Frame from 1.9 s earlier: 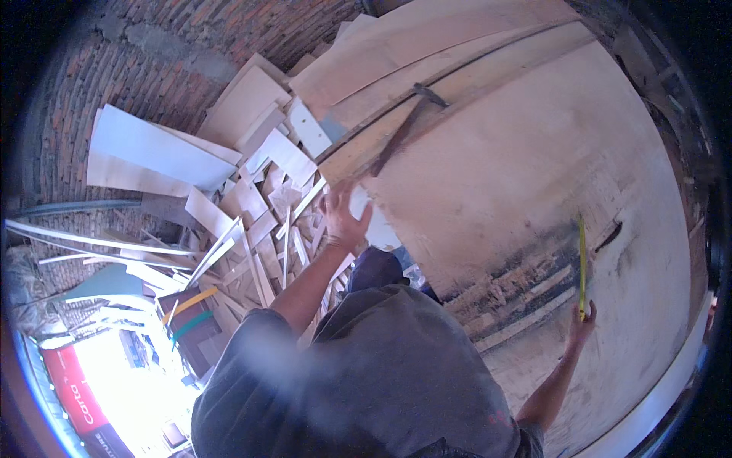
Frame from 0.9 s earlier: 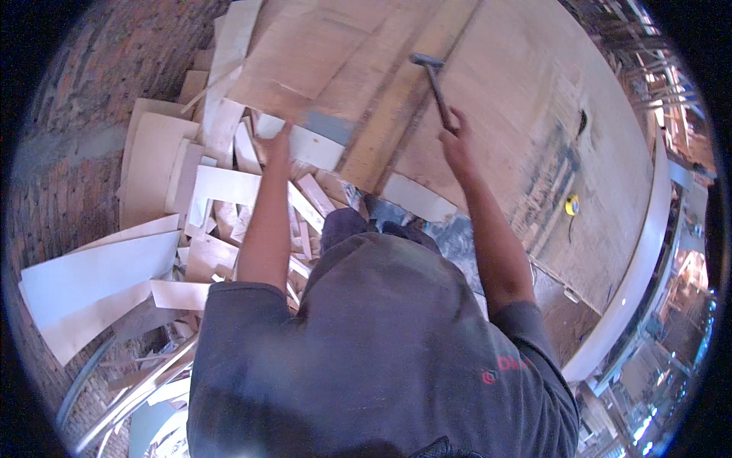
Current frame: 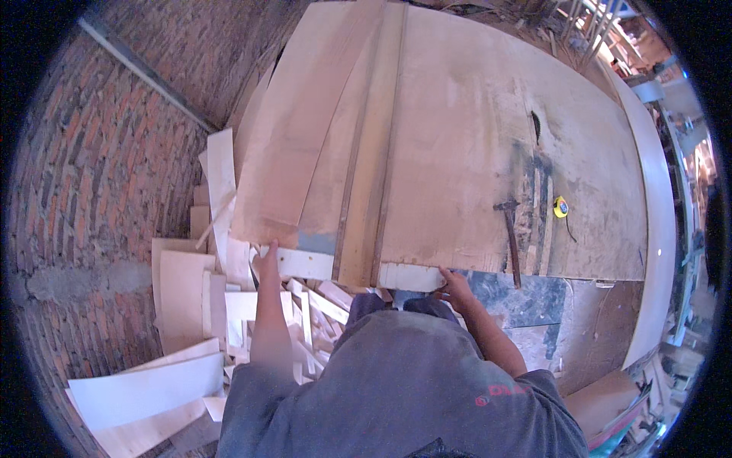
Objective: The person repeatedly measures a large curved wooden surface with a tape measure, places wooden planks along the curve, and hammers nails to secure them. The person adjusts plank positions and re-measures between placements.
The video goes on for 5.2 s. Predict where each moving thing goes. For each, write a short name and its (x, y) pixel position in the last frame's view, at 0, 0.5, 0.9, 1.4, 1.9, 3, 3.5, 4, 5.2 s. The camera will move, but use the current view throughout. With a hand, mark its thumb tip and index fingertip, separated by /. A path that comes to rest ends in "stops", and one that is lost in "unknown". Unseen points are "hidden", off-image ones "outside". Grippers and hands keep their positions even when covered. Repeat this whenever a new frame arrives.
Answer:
hammer with dark wooden handle: (511, 238) (511, 238) (511, 238) (511, 238) (511, 238) (508, 230) (510, 229) (509, 228) (429, 219)
long wooden T-square guide with white crosspiece: (373, 143) (369, 138) (446, 152) (490, 145) (463, 137) (412, 119) (430, 108) (428, 115) (407, 159)
left hand: (275, 238)/(267, 248) (258, 244)/(240, 250) (347, 276)/(333, 271) (436, 316)/(440, 286) (378, 298)/(365, 290) (322, 254)/(321, 265) (372, 262)/(362, 267) (379, 265)/(372, 263) (399, 274)/(388, 274)
right hand: (440, 269)/(438, 274) (446, 281)/(441, 279) (523, 300)/(519, 298) (491, 342)/(467, 315) (444, 330)/(430, 295) (487, 245)/(500, 228) (500, 252)/(503, 226) (503, 242)/(499, 235) (447, 226)/(437, 212)

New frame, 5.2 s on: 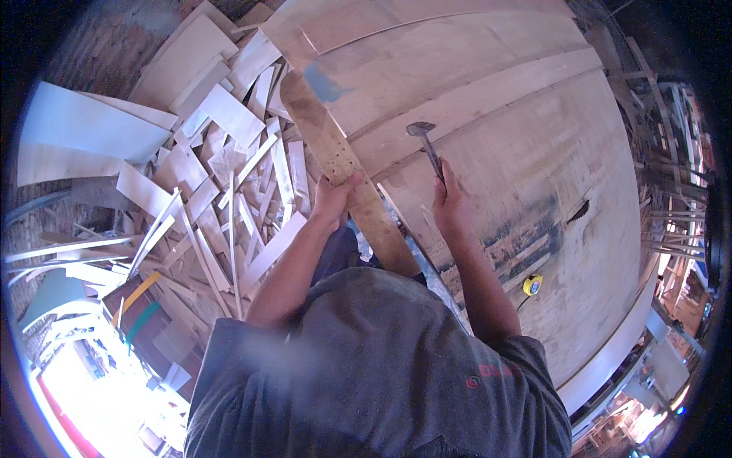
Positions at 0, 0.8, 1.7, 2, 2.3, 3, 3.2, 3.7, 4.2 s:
hammer with dark wooden handle: (432, 155) (430, 157) (410, 161) (491, 157) (507, 125) (492, 102) (497, 97) (534, 166) (537, 313)
long wooden T-square guide with white crosspiece: (463, 105) (458, 106) (477, 92) (428, 99) (380, 120) (377, 125) (377, 124) (411, 103) (465, 47)
left hand: (359, 175)/(350, 169) (359, 174)/(349, 167) (345, 165)/(339, 161) (271, 175)/(271, 172) (226, 221)/(221, 218) (224, 232)/(222, 229) (223, 234)/(222, 231) (221, 225)/(224, 221) (257, 136)/(262, 126)
right hand: (439, 181)/(444, 162) (438, 183)/(443, 162) (410, 180)/(414, 157) (479, 174)/(490, 156) (494, 148)/(508, 127) (487, 130)/(497, 107) (487, 122)/(498, 100) (516, 180)/(529, 167) (524, 305)/(534, 311)

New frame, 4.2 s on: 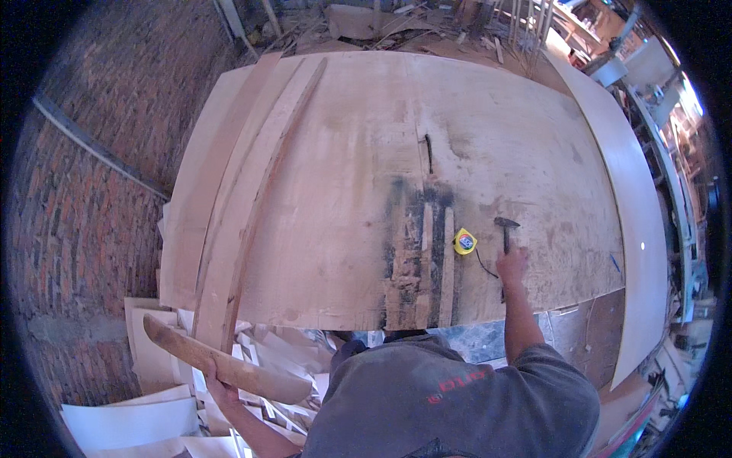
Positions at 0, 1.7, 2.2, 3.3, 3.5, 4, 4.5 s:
yellow tape measure: (464, 242) (403, 374) (396, 365) (396, 306) (405, 304) (439, 285) (501, 257)
long wooden T-square guide with white crosspiece: (245, 192) (327, 230) (326, 211) (307, 193) stops
left hand: (208, 362)/(211, 354) (316, 363)/(303, 346) (252, 325)/(255, 332) (320, 311)/(321, 308) (387, 311)/(388, 308) (388, 295)/(384, 293) (268, 265)/(267, 262)
right hand: (501, 250)/(514, 241) (400, 355)/(401, 358) (395, 345)/(395, 350) (385, 319)/(378, 293) (391, 321)/(381, 290) (427, 299)/(420, 284) (489, 267)/(489, 265)

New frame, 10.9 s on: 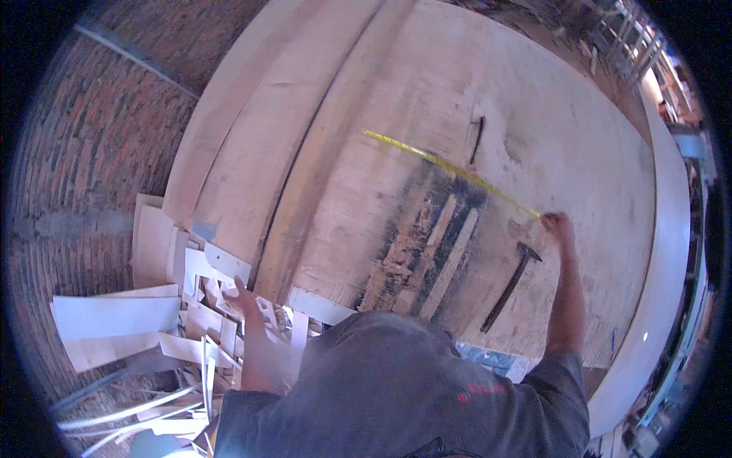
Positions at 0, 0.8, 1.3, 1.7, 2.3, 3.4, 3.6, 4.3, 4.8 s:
yellow tape measure: (550, 221) (539, 195) (538, 195) (522, 185) (510, 209) (489, 271) (526, 266) (533, 198) (519, 198)
long wooden T-square guide with white crosspiece: (318, 143) (326, 139) (323, 136) (304, 127) (304, 92) (316, 121) (316, 121) (377, 87) (300, 117)
left hand: (238, 274)/(224, 284) (247, 262)/(260, 262) (244, 265)/(256, 264) (230, 256)/(242, 257) (236, 219)/(242, 217) (290, 187)/(291, 185) (259, 240)/(254, 243) (336, 196)/(332, 200) (271, 236)/(280, 234)
right hand: (543, 222)/(545, 220) (532, 194)/(535, 191) (531, 193)/(534, 191) (515, 184)/(516, 182) (500, 205)/(502, 199) (482, 270)/(483, 267) (519, 266)/(522, 265) (527, 198)/(528, 196) (514, 197)/(515, 193)

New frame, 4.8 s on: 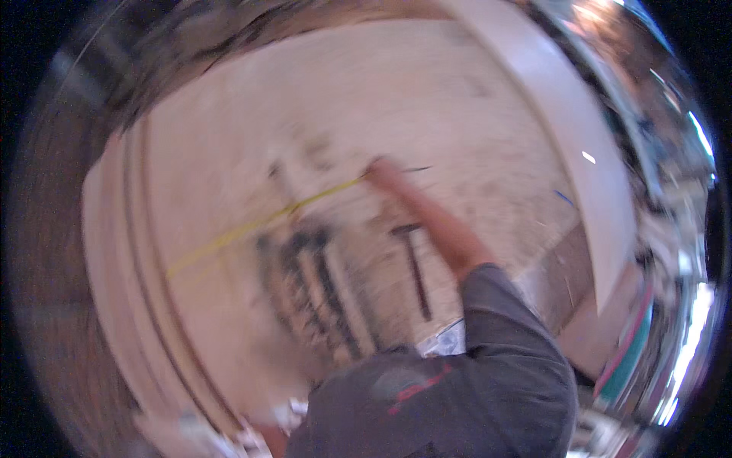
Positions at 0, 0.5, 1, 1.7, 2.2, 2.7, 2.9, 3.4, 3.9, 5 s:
yellow tape measure: (373, 174) (380, 158) (381, 157) (380, 156) (374, 161) (354, 165) (348, 167) stops
left hand: (221, 368)/(228, 359) (234, 397)/(243, 387) (230, 398)/(239, 389) (236, 396)/(243, 390) (229, 398)/(232, 392) (218, 398)/(221, 392) stops
right hand: (367, 177)/(366, 173) (372, 162)/(376, 156) (375, 162)/(378, 156) (373, 161)/(377, 155) (367, 164)/(369, 160) (348, 169)/(351, 164) (342, 171)/(346, 166) stops

